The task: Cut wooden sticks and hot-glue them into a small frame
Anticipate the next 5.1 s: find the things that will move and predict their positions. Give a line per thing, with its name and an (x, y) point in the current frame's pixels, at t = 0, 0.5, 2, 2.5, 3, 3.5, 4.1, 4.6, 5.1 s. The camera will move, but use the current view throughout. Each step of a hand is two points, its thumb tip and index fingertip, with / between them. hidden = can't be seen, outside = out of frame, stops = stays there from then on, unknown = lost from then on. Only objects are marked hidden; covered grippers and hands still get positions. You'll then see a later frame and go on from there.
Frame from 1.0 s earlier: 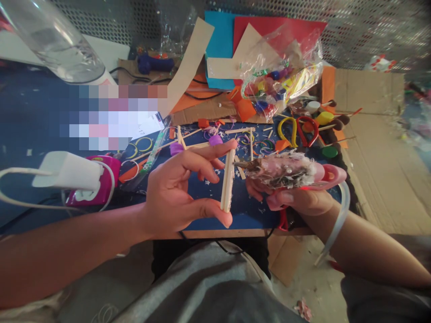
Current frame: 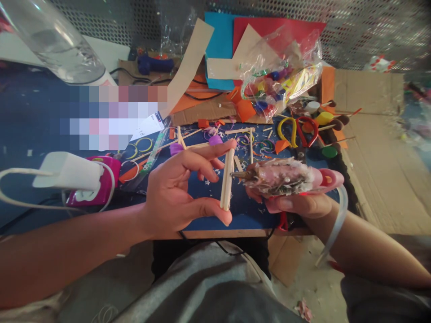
pink hot glue gun: (290, 178) (306, 154) (309, 150) (303, 163) (302, 166) stops
glued wooden stick bundle: (228, 179) (227, 167) (230, 168) (233, 174) stops
single wooden stick: hidden hidden (246, 163) (241, 173) stops
left hand: (235, 229)/(215, 182) (233, 218)/(214, 175) (238, 206)/(219, 177) (242, 210)/(221, 186) (243, 211)/(220, 186) (246, 210)/(220, 187) (244, 214)/(234, 184) (244, 214)/(238, 186) (243, 213)/(233, 186)
right hand: (272, 213)/(251, 189) (285, 167)/(279, 178) (241, 189)/(266, 171) (236, 202)/(255, 172) (232, 207)/(245, 171) (230, 205)/(251, 182) (230, 204)/(239, 166) (232, 204)/(241, 164) (232, 205)/(243, 165)

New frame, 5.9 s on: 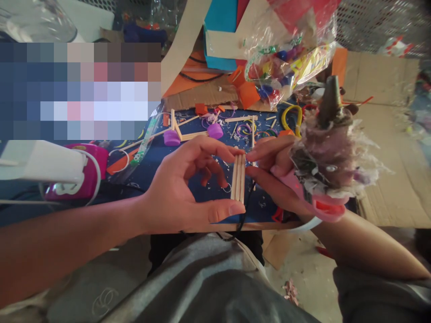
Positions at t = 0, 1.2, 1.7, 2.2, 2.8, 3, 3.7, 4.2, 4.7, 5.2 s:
pink hot glue gun: hidden hidden hidden (312, 153) (297, 154) (289, 165) (280, 173) (275, 171) (274, 169) (276, 175)
glued wooden stick bundle: (236, 179) (239, 182) (238, 182) (237, 180) (238, 184) (239, 190) (239, 202) stops
single wooden stick: (242, 179) (245, 183) (243, 182) (243, 180) (244, 184) (244, 191) (244, 203) stops
left hand: (242, 217)/(233, 165) (243, 217)/(232, 162) (239, 213)/(231, 161) (239, 216)/(229, 151) (239, 220)/(231, 156) (240, 226)/(235, 157) (243, 236)/(238, 161) (242, 230)/(244, 167) (245, 221)/(239, 176) (248, 216)/(237, 159)

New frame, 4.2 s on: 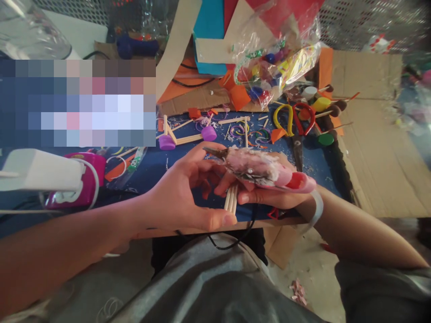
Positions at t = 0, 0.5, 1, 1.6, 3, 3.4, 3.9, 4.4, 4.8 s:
pink hot glue gun: (263, 170) (262, 167) (264, 174) (261, 169) (266, 160) (268, 163) (260, 164) (262, 157) (260, 166)
glued wooden stick bundle: (230, 198) (230, 197) (231, 200) (230, 197) (229, 199) (231, 201) (230, 193) (227, 185) (228, 191)
single wooden stick: (235, 199) (235, 198) (235, 201) (234, 198) (234, 200) (236, 202) (234, 194) (232, 185) (233, 192)
left hand: (234, 228)/(234, 167) (236, 218)/(230, 176) (239, 214)/(228, 160) (241, 221)/(230, 177) (236, 234)/(231, 160) (235, 243)/(234, 163) (237, 223)/(224, 174) (237, 204)/(228, 160) (238, 205)/(229, 169)
right hand: (232, 208)/(230, 204) (227, 205)/(246, 200) (230, 214)/(231, 209) (227, 211)/(229, 206) (233, 195)/(247, 188) (234, 196)/(236, 191) (230, 197)/(234, 193) (231, 195)/(249, 187) (227, 200)/(247, 195)

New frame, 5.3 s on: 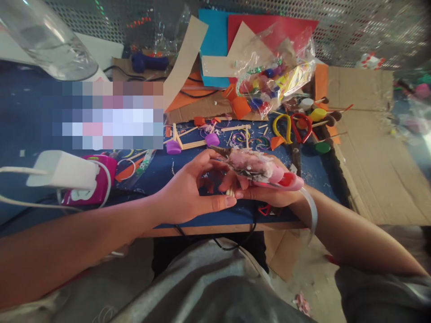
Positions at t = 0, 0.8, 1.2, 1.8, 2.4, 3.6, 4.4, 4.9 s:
pink hot glue gun: (259, 168) (259, 164) (272, 138) (266, 147) (269, 150) (265, 157) (268, 156) (269, 156)
glued wooden stick bundle: (229, 192) (229, 185) (226, 167) (230, 169) (232, 171) (232, 173) (233, 175) (236, 183)
single wooden stick: (233, 193) (233, 185) (230, 167) (234, 171) (235, 172) (235, 174) (236, 177) (240, 185)
left hand: (238, 204)/(229, 173) (236, 201)/(227, 162) (234, 192)/(219, 148) (234, 190)/(227, 152) (232, 184)/(224, 186) (225, 185)/(225, 187) (230, 189)/(226, 191) (236, 204)/(236, 201)
right hand: (231, 202)/(245, 195) (232, 195)/(247, 188) (237, 158)/(253, 155) (230, 172)/(250, 165) (230, 174)/(249, 169) (226, 181)/(249, 178) (231, 182)/(249, 176) (237, 190)/(257, 183)

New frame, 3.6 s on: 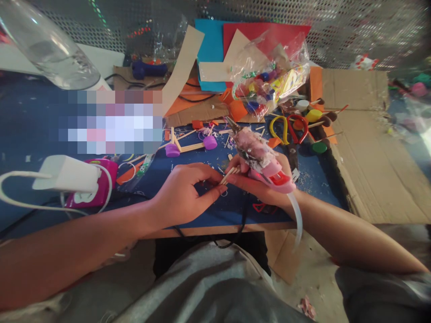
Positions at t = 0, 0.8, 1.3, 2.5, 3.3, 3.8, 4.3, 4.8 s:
pink hot glue gun: (261, 158) (263, 156) (264, 157) (259, 157) (262, 153) (260, 150) (257, 151) (256, 149)
glued wooden stick bundle: (229, 174) (230, 176) (233, 183) (229, 175) (229, 174) (229, 177) (227, 181) (225, 181)
single wooden stick: (232, 175) (233, 178) (236, 185) (232, 176) (232, 176) (232, 178) (231, 181) (229, 182)
left hand: (223, 186)/(223, 187) (228, 189)/(224, 192) (233, 204)/(233, 201) (230, 191)/(229, 191) (230, 193)/(228, 189) (232, 201)/(226, 157) (234, 204)/(231, 161) (230, 203)/(227, 164)
right hand: (223, 182)/(245, 178) (227, 182)/(246, 176) (233, 190)/(253, 183) (225, 189)/(246, 180) (227, 178)/(246, 176) (227, 178)/(247, 169) (226, 175)/(244, 172) (222, 178)/(243, 167)

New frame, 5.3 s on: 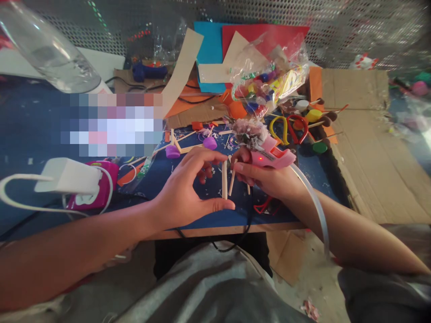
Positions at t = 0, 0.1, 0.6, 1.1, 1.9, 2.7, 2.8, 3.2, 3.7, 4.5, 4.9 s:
pink hot glue gun: (259, 144) (259, 143) (254, 146) (252, 153) (250, 155) (247, 162) (248, 162) (250, 159) (249, 168) (242, 172) (244, 173)
glued wooden stick bundle: (224, 179) (224, 178) (219, 167) (221, 174) (224, 175) (218, 174) stops
single wooden stick: (232, 179) (232, 178) (228, 173) (224, 174) (226, 176) (220, 173) stops
left hand: (237, 209)/(226, 160) (237, 209)/(226, 158) (234, 193)/(219, 147) (232, 195)/(223, 156) (233, 197)/(223, 158) (234, 195)/(208, 161) (233, 194)/(209, 161) (237, 199)/(208, 162) (239, 201)/(202, 165) (239, 196)/(201, 168) (239, 197)/(202, 168)
right hand: (229, 169)/(246, 163) (229, 166)/(245, 162) (223, 167)/(242, 163) (221, 181)/(241, 175) (220, 187)/(242, 178) (222, 189)/(238, 185) (222, 189)/(237, 184) (225, 188)/(241, 182) (226, 190)/(240, 191) (227, 193)/(237, 191) (228, 193)/(236, 191)

